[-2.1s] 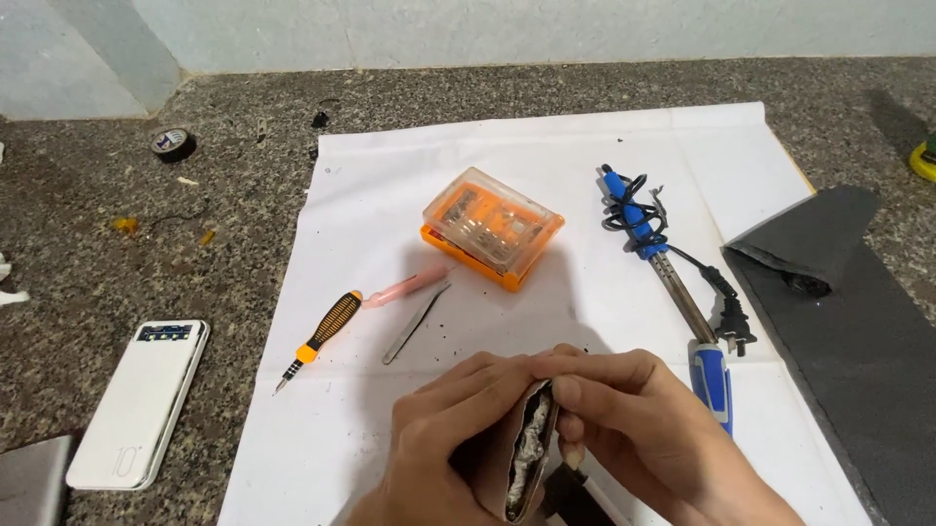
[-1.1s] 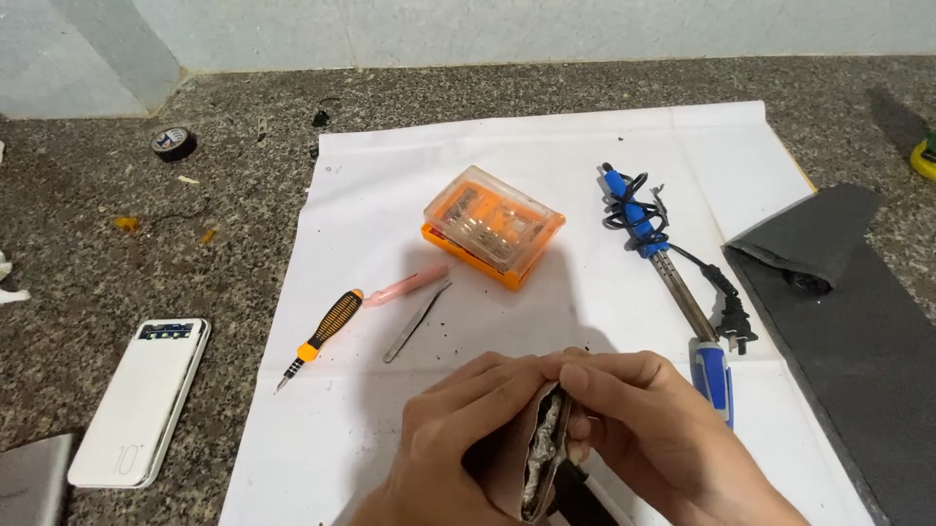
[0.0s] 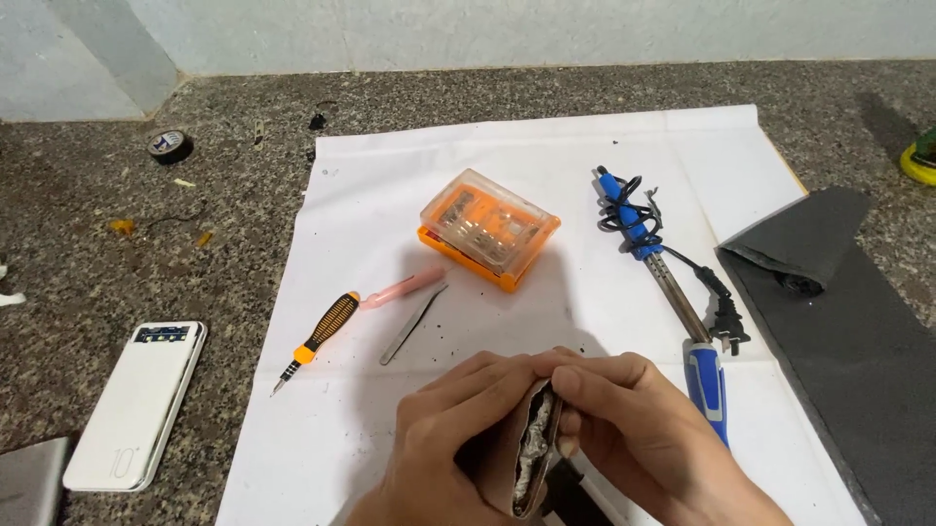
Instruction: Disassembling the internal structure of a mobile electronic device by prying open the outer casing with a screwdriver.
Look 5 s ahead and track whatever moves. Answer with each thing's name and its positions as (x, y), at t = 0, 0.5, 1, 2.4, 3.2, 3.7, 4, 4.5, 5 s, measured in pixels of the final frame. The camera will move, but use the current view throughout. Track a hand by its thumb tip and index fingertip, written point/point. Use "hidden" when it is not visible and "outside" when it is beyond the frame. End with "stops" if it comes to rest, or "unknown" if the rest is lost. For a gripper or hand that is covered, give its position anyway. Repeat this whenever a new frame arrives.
left hand: (579, 422)/(562, 369) (578, 444)/(558, 370) (573, 452)/(555, 371) (583, 468)/(558, 366) (562, 428)/(553, 367) (564, 430)/(555, 366) (567, 435)/(555, 367) (568, 426)/(552, 363) (574, 455)/(552, 367)

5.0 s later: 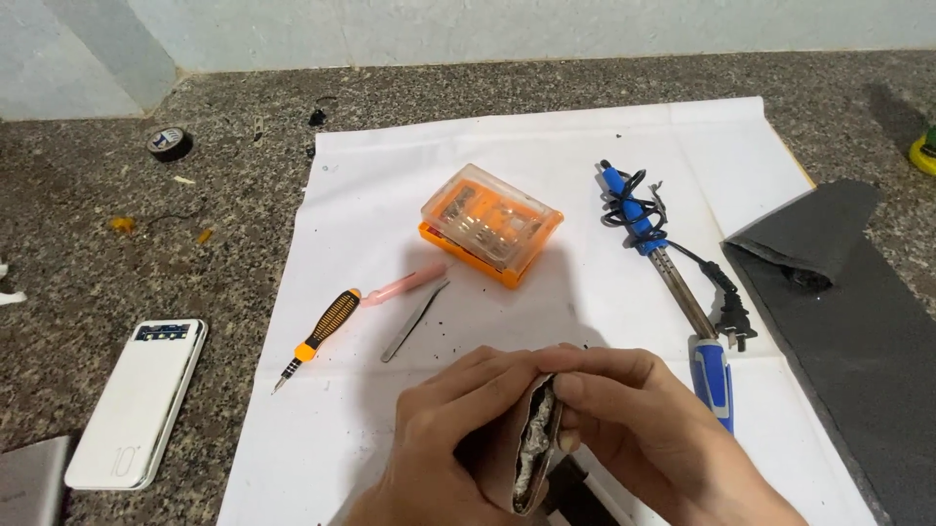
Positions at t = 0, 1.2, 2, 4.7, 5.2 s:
rose-gold power bank casing: (522, 446) (551, 465) (455, 416) (437, 392) (454, 389)
large blue and grey screwdriver: (714, 393) (714, 393) (879, 217) (669, 219) (694, 217)
left hand: (581, 455)/(557, 365) (563, 428)/(578, 371) (479, 428)/(522, 350) (518, 388)/(518, 375) (517, 400)/(492, 364)
right hand: (560, 383)/(533, 361) (709, 383)/(757, 416) (926, 146)/(861, 46) (664, 188)/(673, 146) unknown

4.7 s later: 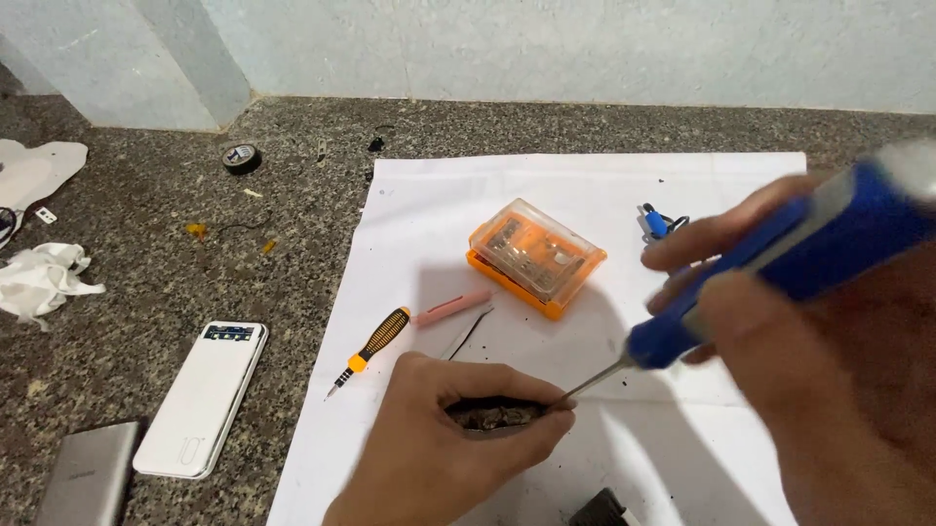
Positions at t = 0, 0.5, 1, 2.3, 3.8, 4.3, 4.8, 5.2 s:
rose-gold power bank casing: (494, 418) (509, 417) (503, 441) (450, 379) (484, 313) (509, 334) (500, 336) (494, 328)
large blue and grey screwdriver: (731, 285) (751, 282) (768, 280) (725, 314) (724, 453) stops
left hand: (570, 422)/(570, 409) (569, 432)/(547, 397) (522, 469)/(542, 419) (500, 368)/(484, 318) (537, 289)/(576, 300) (438, 358)/(578, 354) (422, 360)/(577, 342) (420, 360)/(571, 328)

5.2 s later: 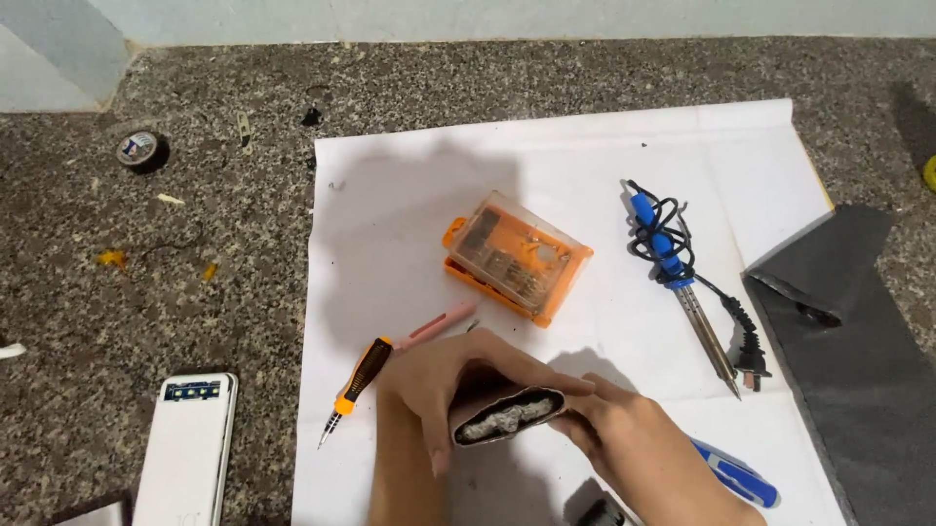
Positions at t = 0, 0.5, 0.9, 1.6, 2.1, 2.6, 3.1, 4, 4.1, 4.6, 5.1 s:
rose-gold power bank casing: (505, 412) (505, 415) (506, 413) (528, 413) (540, 412) (546, 421) (544, 423) (544, 420) stops
left hand: (438, 475)/(579, 393) (439, 469)/(574, 395) (448, 448)/(581, 396) (479, 453)/(597, 382) (493, 453)/(603, 388) (514, 463)/(614, 398) (526, 462)/(611, 398) (499, 455)/(602, 379) stops
right hand: (552, 422)/(541, 401) (571, 435)/(568, 433) (621, 418)/(637, 429) (631, 413)/(628, 425) (624, 408)/(615, 402) (635, 422)/(627, 427) (631, 399)/(626, 403) (629, 409)/(637, 415) (627, 407)/(637, 416) (620, 414)/(627, 418) (617, 413)/(617, 413)

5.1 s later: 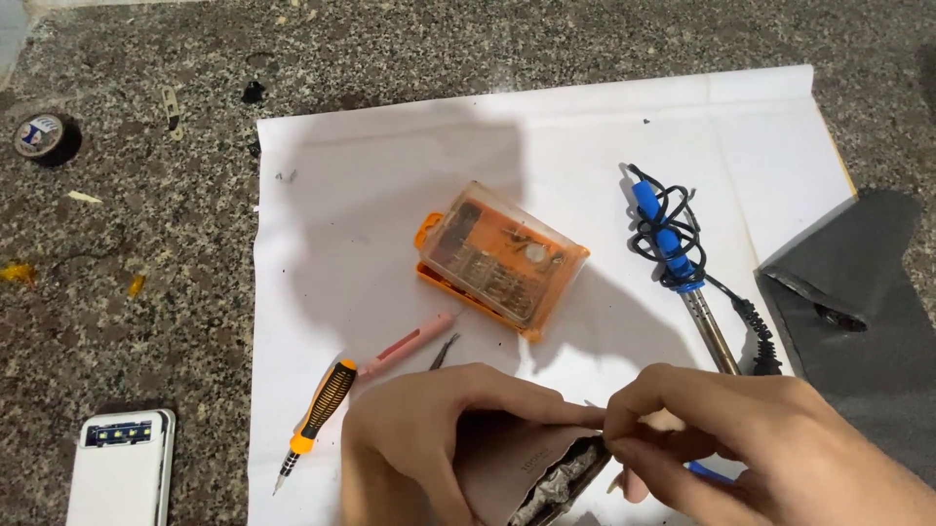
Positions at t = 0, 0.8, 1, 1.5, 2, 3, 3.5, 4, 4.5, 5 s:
rose-gold power bank casing: (526, 468) (523, 467) (522, 468) (520, 468) (522, 468) (521, 466) (520, 465) (520, 464) (523, 460) (538, 446)
left hand: outside/(596, 417) outside/(589, 428) outside/(594, 427) outside/(586, 425) outside/(583, 431) outside/(582, 428) outside/(581, 432) outside/(580, 432) outside/(584, 421) (492, 525)/(607, 400)
right hand: (618, 454)/(618, 452) (606, 463)/(549, 419) (601, 462)/(550, 427) (604, 446)/(586, 483) (594, 438)/(609, 498) (593, 440)/(618, 501) (595, 440)/(580, 474) (593, 435)/(593, 489) (599, 430)/(573, 460) (646, 408)/(618, 399)

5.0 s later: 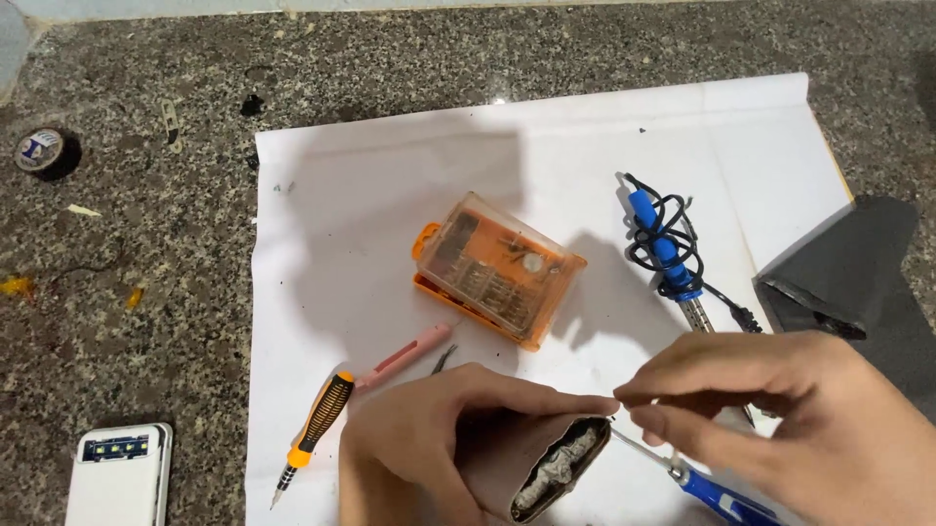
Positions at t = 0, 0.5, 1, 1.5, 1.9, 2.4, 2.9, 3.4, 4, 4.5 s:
rose-gold power bank casing: (534, 460) (540, 464) (542, 463) (541, 458) (539, 460) (547, 464) (553, 476) (558, 478) (550, 470) (545, 471)
left hand: outside/(604, 413) outside/(612, 414) outside/(614, 417) outside/(602, 421) (509, 525)/(607, 425) outside/(614, 425) outside/(618, 439) outside/(627, 445) (596, 512)/(614, 429) outside/(601, 434)
right hand: (644, 420)/(616, 411) (628, 437)/(612, 445) (635, 431)/(626, 437) (639, 435)/(624, 429) (631, 427)/(640, 439) (644, 442)/(638, 442) (646, 460)/(640, 462) (647, 464)/(635, 459) (641, 469)/(632, 451) (631, 458)/(633, 462)

